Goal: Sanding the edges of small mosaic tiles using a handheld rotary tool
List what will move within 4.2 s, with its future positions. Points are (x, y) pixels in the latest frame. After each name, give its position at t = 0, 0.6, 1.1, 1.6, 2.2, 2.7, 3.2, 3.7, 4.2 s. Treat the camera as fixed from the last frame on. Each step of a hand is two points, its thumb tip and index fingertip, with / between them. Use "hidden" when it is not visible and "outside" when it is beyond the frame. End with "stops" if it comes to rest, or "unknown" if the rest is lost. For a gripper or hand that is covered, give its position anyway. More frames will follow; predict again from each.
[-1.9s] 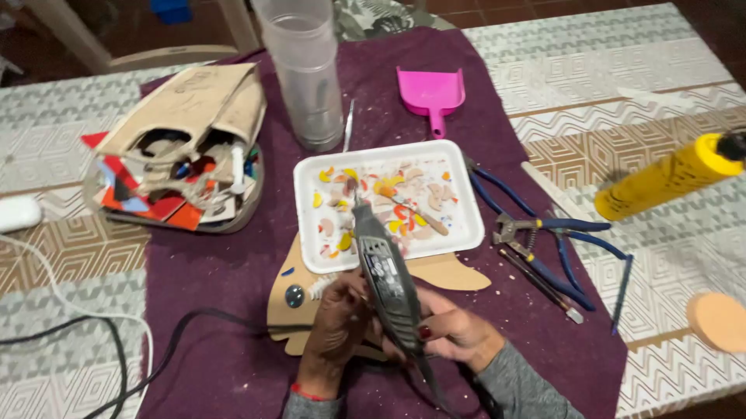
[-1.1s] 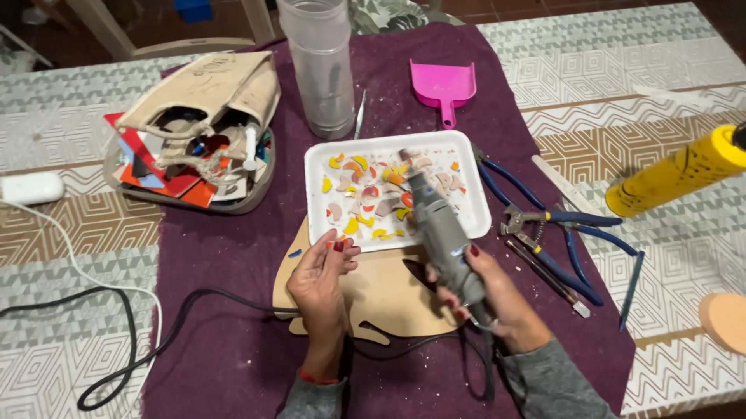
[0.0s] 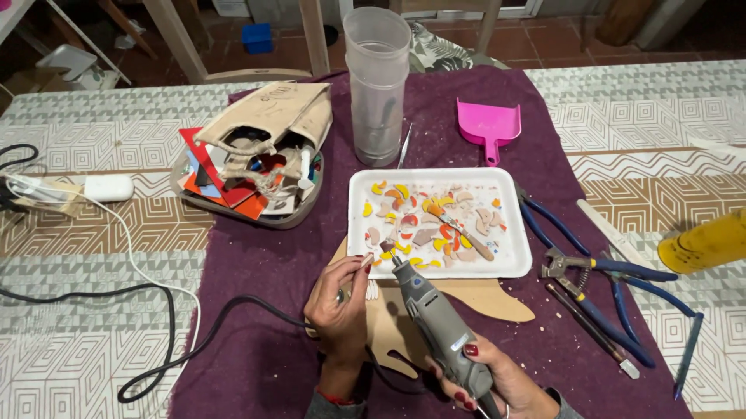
right hand: (461, 348)/(432, 332) (459, 349)/(427, 308) (457, 348)/(426, 316) (457, 349)/(427, 325) (456, 351)/(428, 338) (454, 352)/(425, 338) (452, 353)/(427, 351) stops

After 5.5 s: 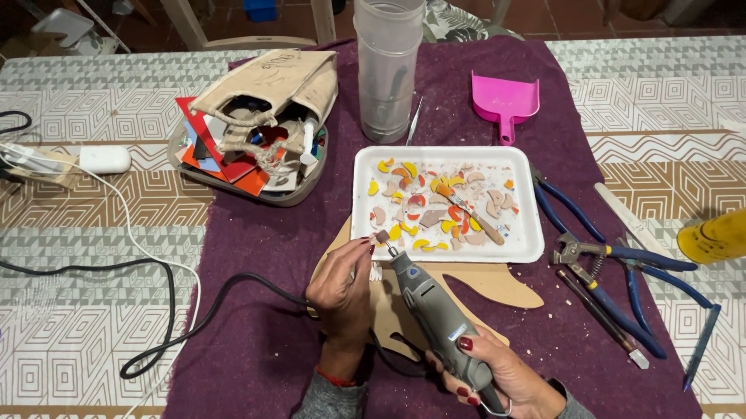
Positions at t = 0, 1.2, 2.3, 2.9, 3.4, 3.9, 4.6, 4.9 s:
right hand: (456, 340)/(430, 324) (451, 347)/(435, 342) (464, 334)/(430, 324) (462, 339)/(428, 318) (466, 341)/(430, 337) (459, 339)/(431, 325) (464, 338)/(428, 312) (457, 337)/(432, 335)

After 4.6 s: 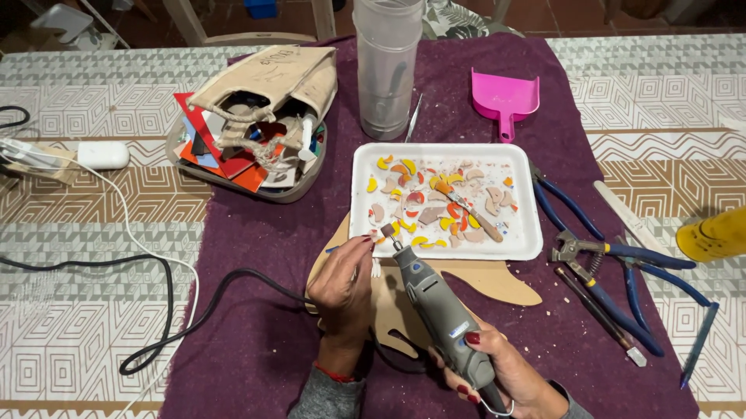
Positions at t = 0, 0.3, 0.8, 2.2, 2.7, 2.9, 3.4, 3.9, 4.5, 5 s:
small orange mosaic tile: (375, 236) (373, 237) (370, 237) (345, 236) (366, 238) stops
left hand: (367, 245)/(373, 241) (366, 245)/(372, 243) (362, 245)/(371, 242) (341, 241)/(334, 228) (359, 245)/(357, 236) (365, 245)/(339, 253) (370, 242)/(352, 257) (372, 245)/(354, 257) (368, 243)/(349, 254) (362, 251)/(366, 236)
right hand: (463, 336)/(427, 310) (456, 335)/(432, 333) (459, 337)/(434, 340) (467, 325)/(438, 316) (464, 330)/(441, 307) (460, 336)/(435, 318) (457, 341)/(431, 327) (460, 341)/(430, 306) (459, 335)/(438, 325) (462, 334)/(437, 321)

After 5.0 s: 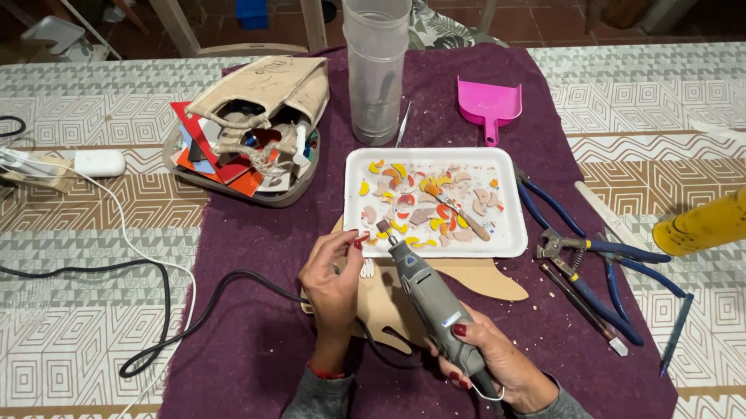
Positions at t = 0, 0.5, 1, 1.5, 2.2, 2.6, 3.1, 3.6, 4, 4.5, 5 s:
small orange mosaic tile: (362, 237) (368, 236) (366, 235) (346, 233) (346, 233) (371, 240) (369, 237) (370, 237) (370, 238) (317, 236) (322, 233)
left hand: (355, 248)/(358, 234) (366, 244)/(365, 236) (363, 243)/(366, 239) (342, 241)/(343, 232) (342, 235)/(342, 232) (368, 244)/(368, 240) (358, 243)/(363, 238) (360, 243)/(365, 238) (360, 244)/(365, 239) (320, 241)/(316, 223) (325, 238)/(316, 220)
right hand: (452, 327)/(428, 316) (450, 331)/(429, 321) (450, 331)/(424, 314) (454, 333)/(435, 322) (447, 355)/(431, 292) (458, 327)/(434, 302) (454, 340)/(428, 315) (450, 335)/(430, 318) (451, 339)/(426, 315) (457, 328)/(434, 296) (463, 326)/(435, 299)

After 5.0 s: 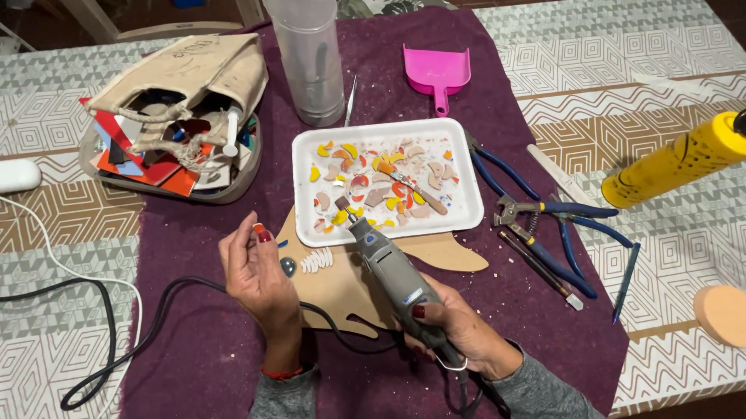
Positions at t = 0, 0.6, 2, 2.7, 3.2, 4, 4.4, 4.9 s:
gray rotary tool: (393, 275) (389, 289) (384, 293) (384, 290) (389, 290) (383, 294) stops
small orange mosaic tile: (259, 229) (320, 232) (313, 229) (312, 228) (314, 226) (309, 232) stops
left hand: (262, 235)/(251, 216) (315, 238)/(315, 234) (303, 238)/(310, 234) (308, 236)/(303, 228) (309, 233)/(305, 226) (310, 239)/(273, 241) stops
right hand: (416, 307)/(390, 282) (409, 313)/(390, 309) (407, 317)/(379, 298) (406, 313)/(380, 298) (411, 311)/(389, 305) (405, 317)/(378, 297) (403, 322)/(375, 293) (404, 316)/(377, 290)

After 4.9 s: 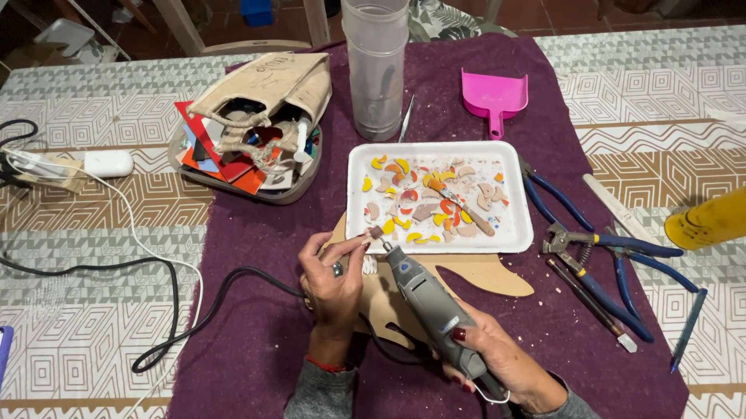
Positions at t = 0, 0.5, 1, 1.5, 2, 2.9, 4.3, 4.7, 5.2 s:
gray rotary tool: (431, 306) (429, 306) (431, 305) (428, 311) (427, 311) (429, 240) (416, 241) stops
small orange mosaic tile: (366, 239) (363, 237) (365, 238) (362, 241) (361, 241) (336, 184) (342, 177) stops
left hand: (364, 246)/(332, 238) (362, 247)/(330, 238) (363, 244)/(330, 236) (362, 244)/(330, 237) (363, 246)/(335, 236) (335, 193)/(329, 187) (338, 181)/(294, 162) (335, 182)/(287, 158) (337, 183)/(293, 159)
right hand: (452, 330)/(423, 300) (451, 332)/(426, 316) (452, 331)/(425, 300) (450, 336)/(421, 307) (451, 337)/(422, 320) (453, 261)/(440, 226) (432, 271)/(422, 235) (430, 273)/(423, 234) (433, 268)/(427, 228)

